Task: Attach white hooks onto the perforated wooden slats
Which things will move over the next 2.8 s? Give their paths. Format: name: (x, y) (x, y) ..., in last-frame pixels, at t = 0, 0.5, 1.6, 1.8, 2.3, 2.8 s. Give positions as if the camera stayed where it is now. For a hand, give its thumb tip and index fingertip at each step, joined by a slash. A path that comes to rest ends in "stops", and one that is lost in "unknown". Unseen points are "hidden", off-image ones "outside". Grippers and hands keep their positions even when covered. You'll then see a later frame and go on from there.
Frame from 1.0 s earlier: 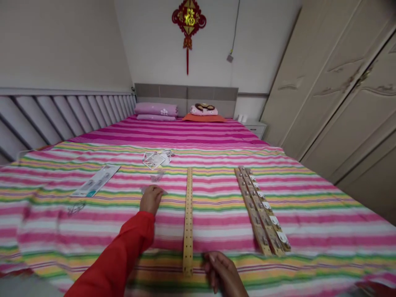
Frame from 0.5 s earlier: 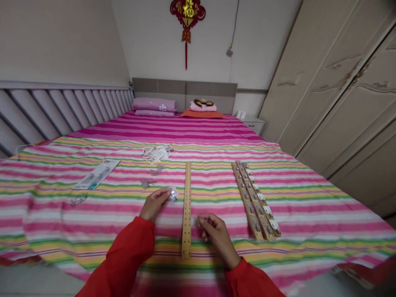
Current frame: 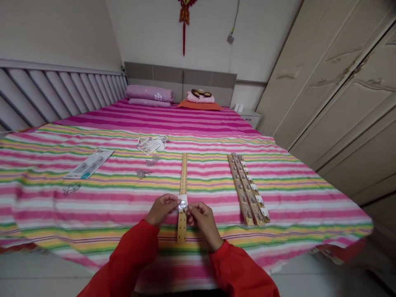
clear adhesive hook: (183, 203) (183, 218) (182, 228) (182, 228) (183, 227) (182, 232)
left hand: (183, 201)/(177, 202) (184, 215)/(179, 216) (182, 220)/(176, 223) (183, 219)/(177, 220) (187, 213)/(182, 224) (178, 225)/(178, 216)
right hand: (189, 205)/(190, 209) (186, 220)/(190, 226) (186, 225)/(190, 232) (187, 225)/(189, 231) (187, 225)/(186, 233) (189, 230)/(191, 216)

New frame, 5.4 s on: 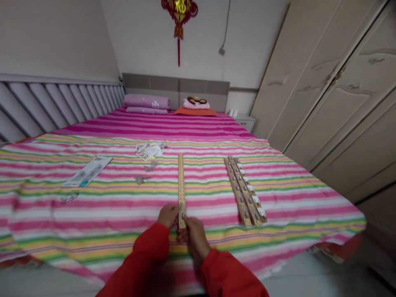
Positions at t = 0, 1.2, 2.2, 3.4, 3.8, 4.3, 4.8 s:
clear adhesive hook: (140, 181) (139, 188) (132, 187) (182, 211) (183, 213) (187, 208) (182, 199)
right hand: (185, 213)/(184, 223) (192, 217)/(192, 221) (194, 216)/(193, 221) (189, 207)/(192, 208) (184, 211)/(188, 207) (192, 201)/(191, 203) (186, 192)/(188, 194)

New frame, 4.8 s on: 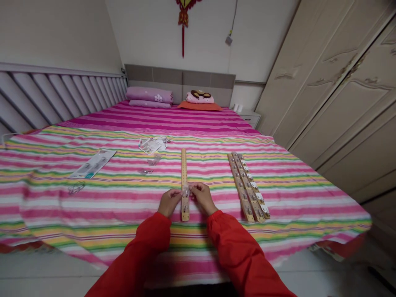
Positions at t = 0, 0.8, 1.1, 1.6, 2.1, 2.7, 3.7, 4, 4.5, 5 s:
clear adhesive hook: (149, 172) (149, 172) (149, 172) (149, 172) (149, 172) (149, 172) (148, 167) (150, 161) (171, 174) (184, 178)
left hand: (185, 192)/(183, 194) (183, 193)/(179, 191) (183, 194)/(184, 188) (184, 194)/(184, 188) (185, 195)/(183, 187) (183, 197)/(181, 188) (149, 169)/(151, 170) (147, 161)/(146, 161) (168, 172)/(167, 170) (184, 173)/(182, 174)
right hand: (189, 185)/(191, 188) (186, 186)/(189, 189) (186, 186)/(189, 189) (186, 187)/(190, 190) (183, 185)/(191, 189) (186, 187)/(190, 190) (191, 178)/(191, 188) (191, 178)/(191, 188) (193, 180)/(193, 185) (189, 178)/(190, 183)

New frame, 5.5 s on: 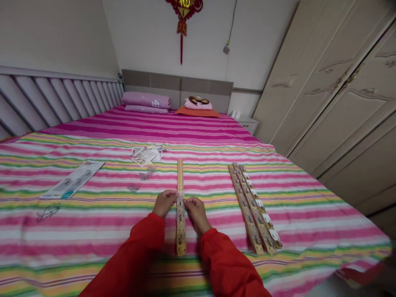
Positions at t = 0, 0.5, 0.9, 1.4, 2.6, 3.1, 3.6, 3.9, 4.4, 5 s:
left hand: (181, 194)/(178, 194) (180, 194)/(178, 194) (180, 195)/(177, 193) (183, 194)/(174, 195) (181, 208)/(173, 202) (181, 209)/(173, 204) (180, 211)/(179, 207) (181, 219)/(179, 209) (181, 222)/(178, 210) (143, 190)/(140, 187)

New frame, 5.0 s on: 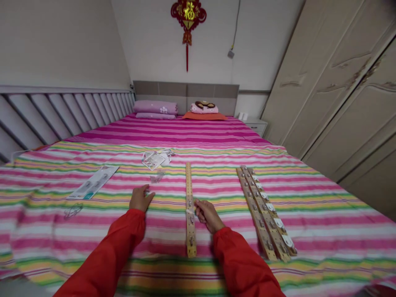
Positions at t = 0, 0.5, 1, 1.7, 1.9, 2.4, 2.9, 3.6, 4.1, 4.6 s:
clear adhesive hook: (147, 191) (149, 195) (174, 198) (195, 209) (192, 199) (191, 185) (189, 189) stops
left hand: (154, 192)/(152, 189) (153, 194)/(151, 193) (174, 194)/(172, 192) (195, 214)/(200, 212) (188, 196)/(187, 196) (191, 185)/(187, 184) (190, 190)/(187, 187) (190, 192)/(189, 185) (191, 193)/(191, 186) (190, 189)/(187, 182)
right hand: (197, 199)/(199, 207) (198, 200)/(200, 207) (199, 201)/(199, 205) (196, 207)/(197, 207) (196, 200)/(199, 197) (194, 188)/(195, 185) (193, 192)/(194, 189) (192, 191)/(190, 185) (191, 192)/(188, 185) (194, 189)/(192, 185)

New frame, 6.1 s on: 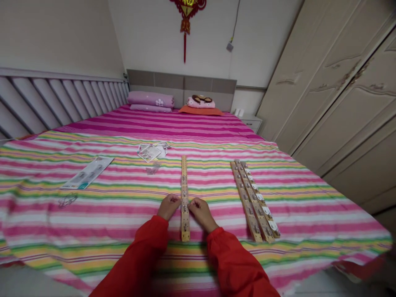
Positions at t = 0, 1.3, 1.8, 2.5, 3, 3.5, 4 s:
left hand: (182, 199)/(178, 202) (185, 212)/(183, 200) (182, 200)/(179, 200) (185, 199)/(176, 205) (183, 201)/(177, 205) (185, 198)/(178, 206) (187, 213)/(181, 203)
right hand: (189, 205)/(193, 208) (187, 211)/(184, 203) (190, 203)/(188, 203) (186, 198)/(191, 205) stops

